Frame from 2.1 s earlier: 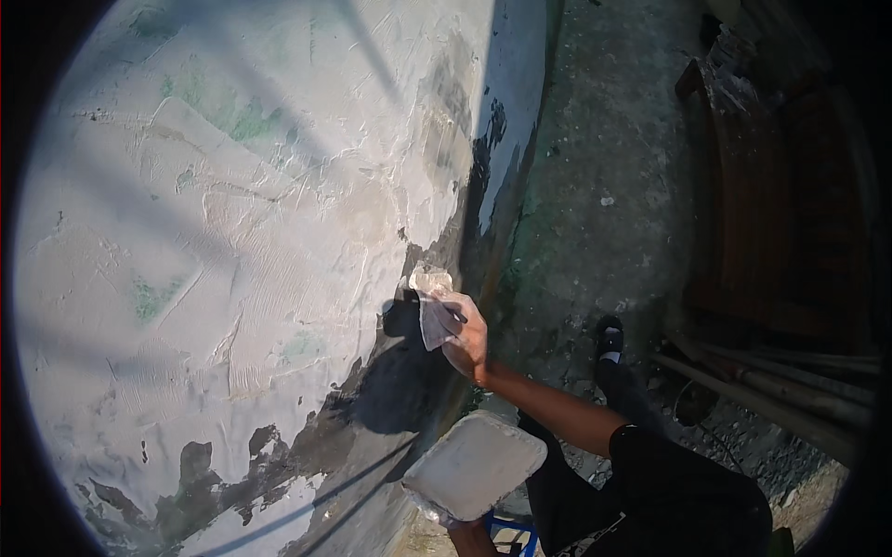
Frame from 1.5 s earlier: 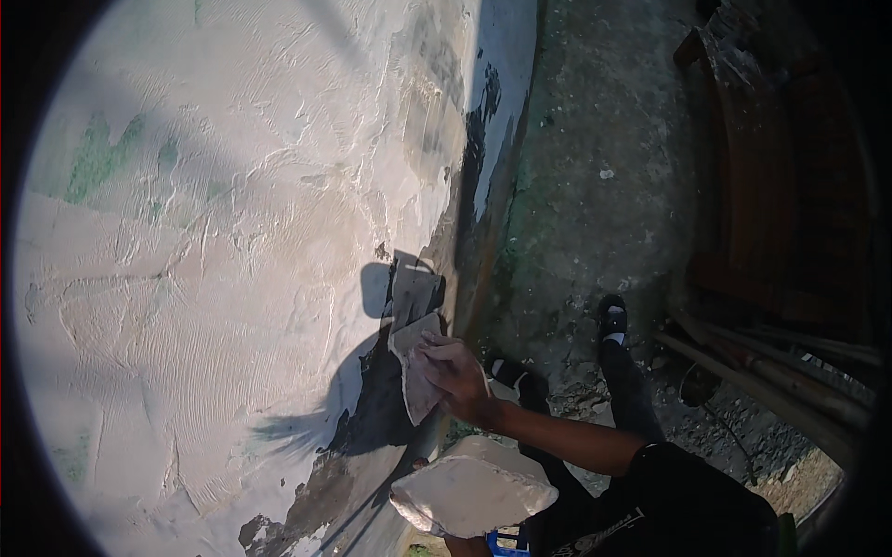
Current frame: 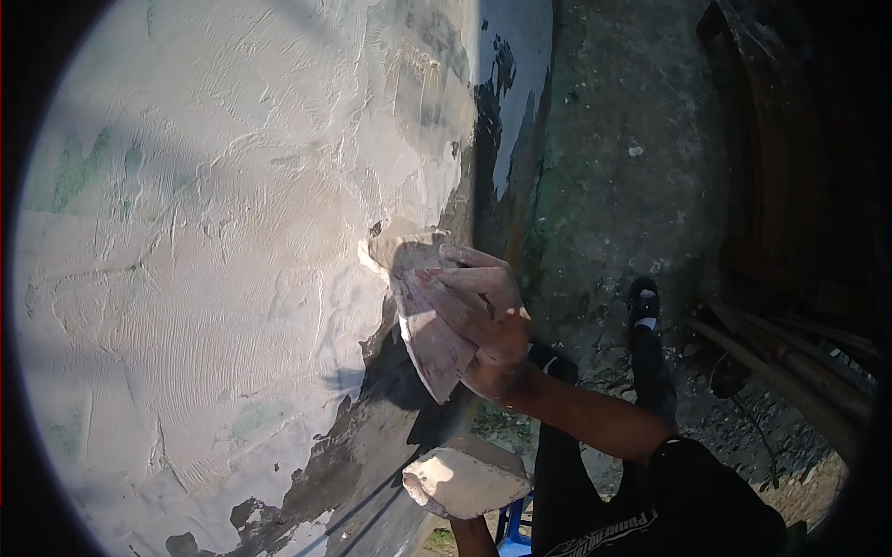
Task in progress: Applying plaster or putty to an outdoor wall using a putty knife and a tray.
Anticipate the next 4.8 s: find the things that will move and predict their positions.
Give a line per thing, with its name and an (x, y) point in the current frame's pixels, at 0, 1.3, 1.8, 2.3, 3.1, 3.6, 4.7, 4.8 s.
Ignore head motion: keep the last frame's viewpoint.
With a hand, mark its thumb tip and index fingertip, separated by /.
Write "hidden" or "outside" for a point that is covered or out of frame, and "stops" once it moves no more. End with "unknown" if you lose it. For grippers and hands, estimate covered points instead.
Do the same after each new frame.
plaster-coated putty knife: (425, 306) (414, 213) (494, 166) (488, 170) (469, 230) (489, 224) hidden hidden
rectangular plaster tray: (466, 479) (475, 469) (491, 470) (506, 457) (496, 452) (511, 426) (592, 269) (590, 271)
left hand: (404, 484)/(422, 458) (411, 480)/(428, 452) (425, 474)/(445, 447) (439, 465)/(461, 439) (435, 460)/(454, 433) (452, 437)/(472, 403) (528, 303)/(554, 262) (525, 300)/(552, 262)
right hand: (429, 332)/(415, 302) (443, 275)/(435, 224) (494, 214)/(488, 171) (497, 207)/(489, 166) (488, 234)/(475, 201) (508, 236)/(500, 209) (649, 287)/(637, 284) (644, 284)/(630, 283)

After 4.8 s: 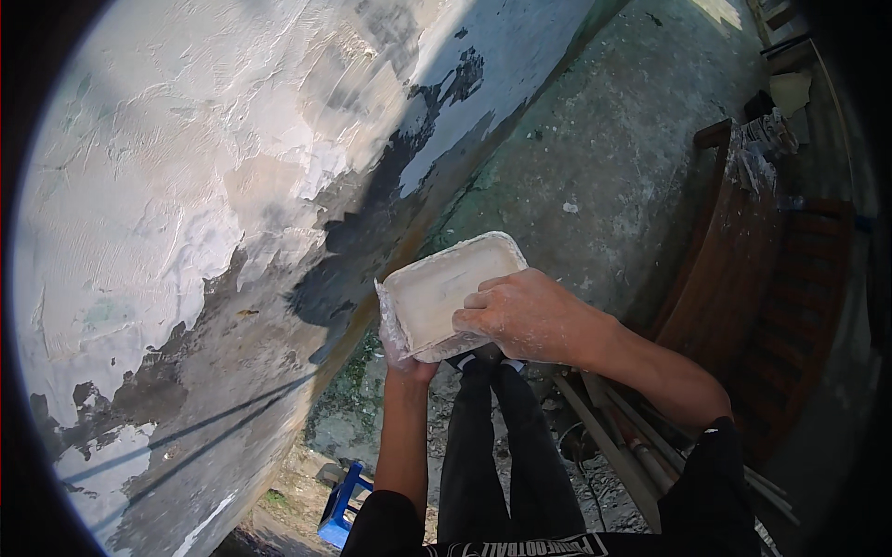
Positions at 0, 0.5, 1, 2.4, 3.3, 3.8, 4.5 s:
plaster-coated putty knife: hidden (470, 205) (515, 108) (458, 110) (459, 117) (473, 118) (450, 108)
rectangular plaster tray: (452, 295) (421, 295) (399, 291) (428, 319) (403, 328) (403, 320) (377, 339)
left hand: (378, 298)/(419, 273) (344, 283)/(385, 262) (322, 287)/(361, 265) (357, 305)/(387, 283) (330, 309)/(363, 291) (330, 301)/(361, 286) (313, 319)/(340, 299)
right hand: (490, 329)/(475, 323) (493, 217)/(484, 196) (513, 121)/(511, 118) (465, 139)/(465, 101) (467, 146)/(466, 109) (467, 147)/(468, 120) (449, 142)/(462, 113)

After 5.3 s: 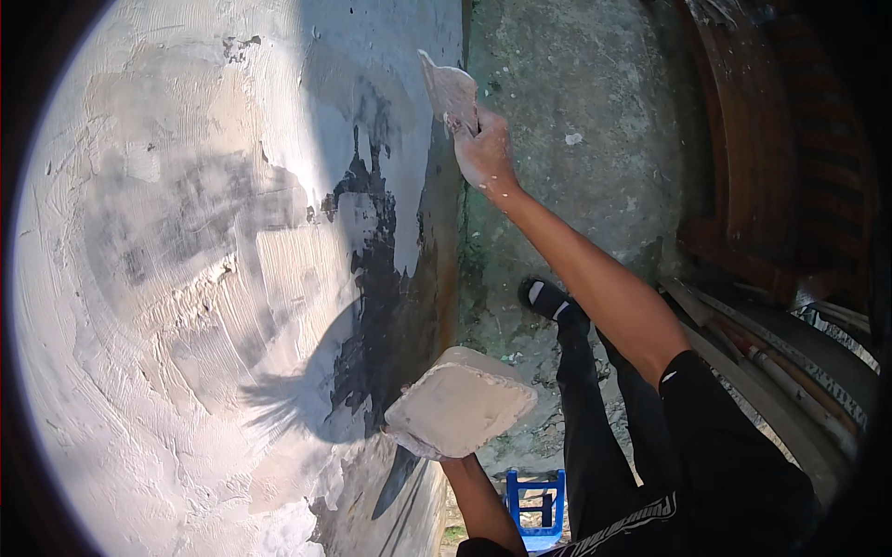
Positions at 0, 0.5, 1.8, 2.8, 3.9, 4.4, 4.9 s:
plaster-coated putty knife: (449, 92) (442, 116) (407, 330) (502, 373) (477, 403) (361, 273) (377, 259)
rectangular plaster tray: (460, 404) (464, 410) hidden (456, 398) (480, 419) (464, 438) (477, 434)
right hand: (450, 138)/(447, 118) (444, 161)/(439, 138) (433, 329)/(409, 313) (535, 388)/(520, 346) (503, 409)/(478, 392) (389, 292)/(378, 267) (412, 273)/(395, 244)

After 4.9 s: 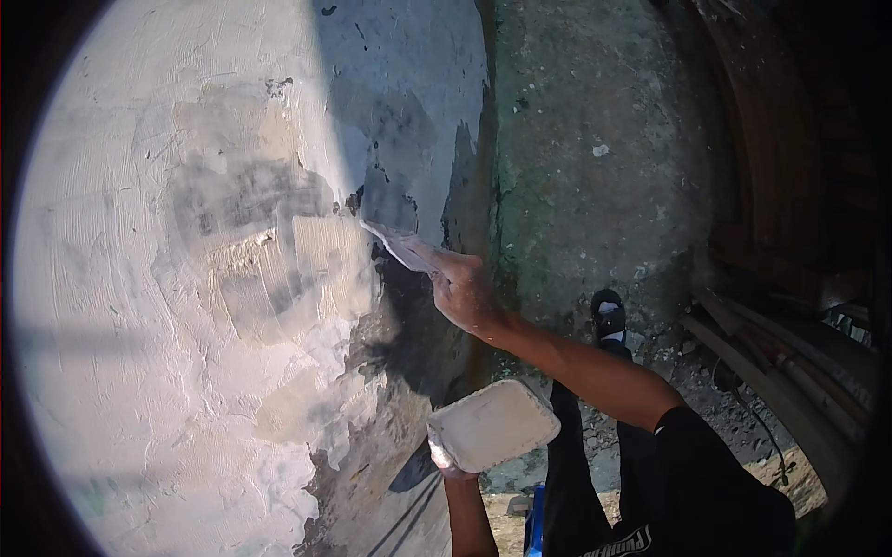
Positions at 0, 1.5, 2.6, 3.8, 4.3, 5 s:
plaster-coated putty knife: (400, 246) (393, 175) (338, 266) (343, 208) (408, 140) (444, 140)
rectangular plaster tray: (493, 425) (485, 436) (494, 434) (511, 421) (502, 430) (532, 444)
left hand: (429, 435)/(453, 408) (424, 437)/(440, 418) (433, 441)/(448, 416) (436, 424)/(456, 400) (426, 427)/(438, 404) (458, 433)/(473, 420)
right hand: (431, 261)/(414, 233) (401, 217)/(404, 189) (375, 286)/(356, 253) (378, 251)/(350, 202) (428, 179)/(417, 144) (453, 158)/(457, 146)

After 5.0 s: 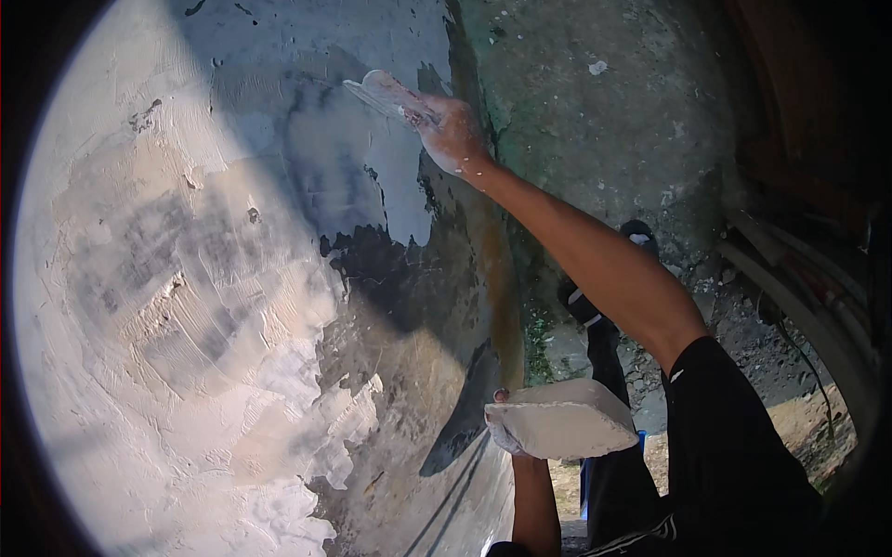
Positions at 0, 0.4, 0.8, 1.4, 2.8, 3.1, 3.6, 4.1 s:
plaster-coated putty knife: (390, 97) (393, 247) (446, 393) (368, 307) (431, 415) (432, 315) (414, 372) (419, 312)
rectangular plaster tray: (562, 421) (543, 437) (539, 463) (529, 464) (509, 488) (486, 467) (487, 446) (503, 451)
left hand: (480, 418)/(494, 401) (470, 432)/(485, 416) (466, 453)/(483, 441) (459, 459)/(473, 445) (437, 476)/(448, 468) (419, 464)/(429, 453) (436, 466)/(455, 435) (459, 482)/(474, 455)
right hand: (405, 115)/(409, 100) (424, 262)/(408, 240) (472, 390)/(451, 384) (403, 332)/(370, 306) (453, 417)/(432, 411) (453, 338)/(444, 316) (444, 382)/(424, 370) (446, 332)/(435, 311)

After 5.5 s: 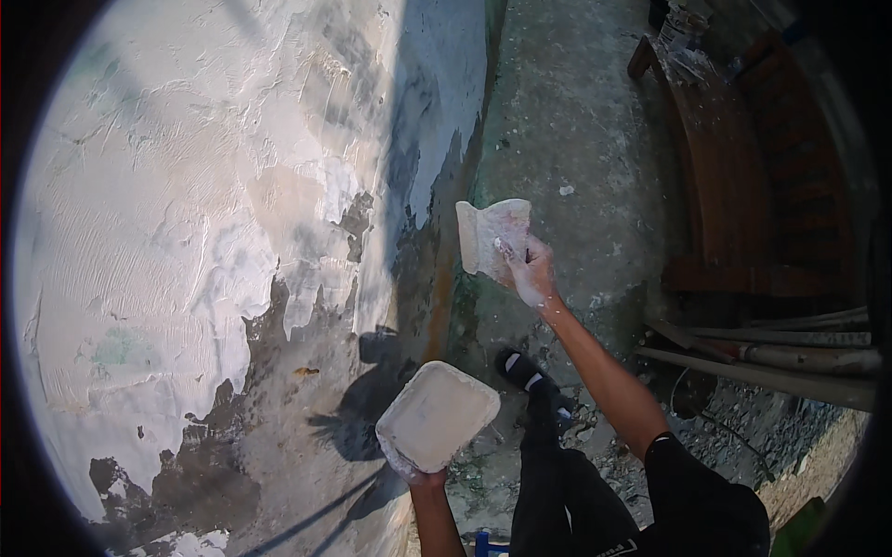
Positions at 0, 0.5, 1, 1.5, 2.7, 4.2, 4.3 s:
plaster-coated putty knife: (492, 237) (403, 180) (405, 195) (377, 284) (377, 362) (508, 74) (461, 66)
rectangular plaster tray: (438, 416) (434, 398) (444, 393) (475, 424) (463, 393) (434, 399) (443, 367)
left hand: (385, 439)/(400, 413) (383, 415)/(400, 389) (398, 424)/(411, 392) (447, 444)/(446, 416) (405, 425)/(419, 390) (400, 507)/(369, 426) (369, 460)/(379, 389)
right hand: (499, 246)/(499, 237) (418, 198)/(413, 180) (415, 239)/(403, 205) (411, 299)/(388, 267) (418, 380)/(398, 359) (523, 81)/(517, 70) (472, 70)/(470, 65)

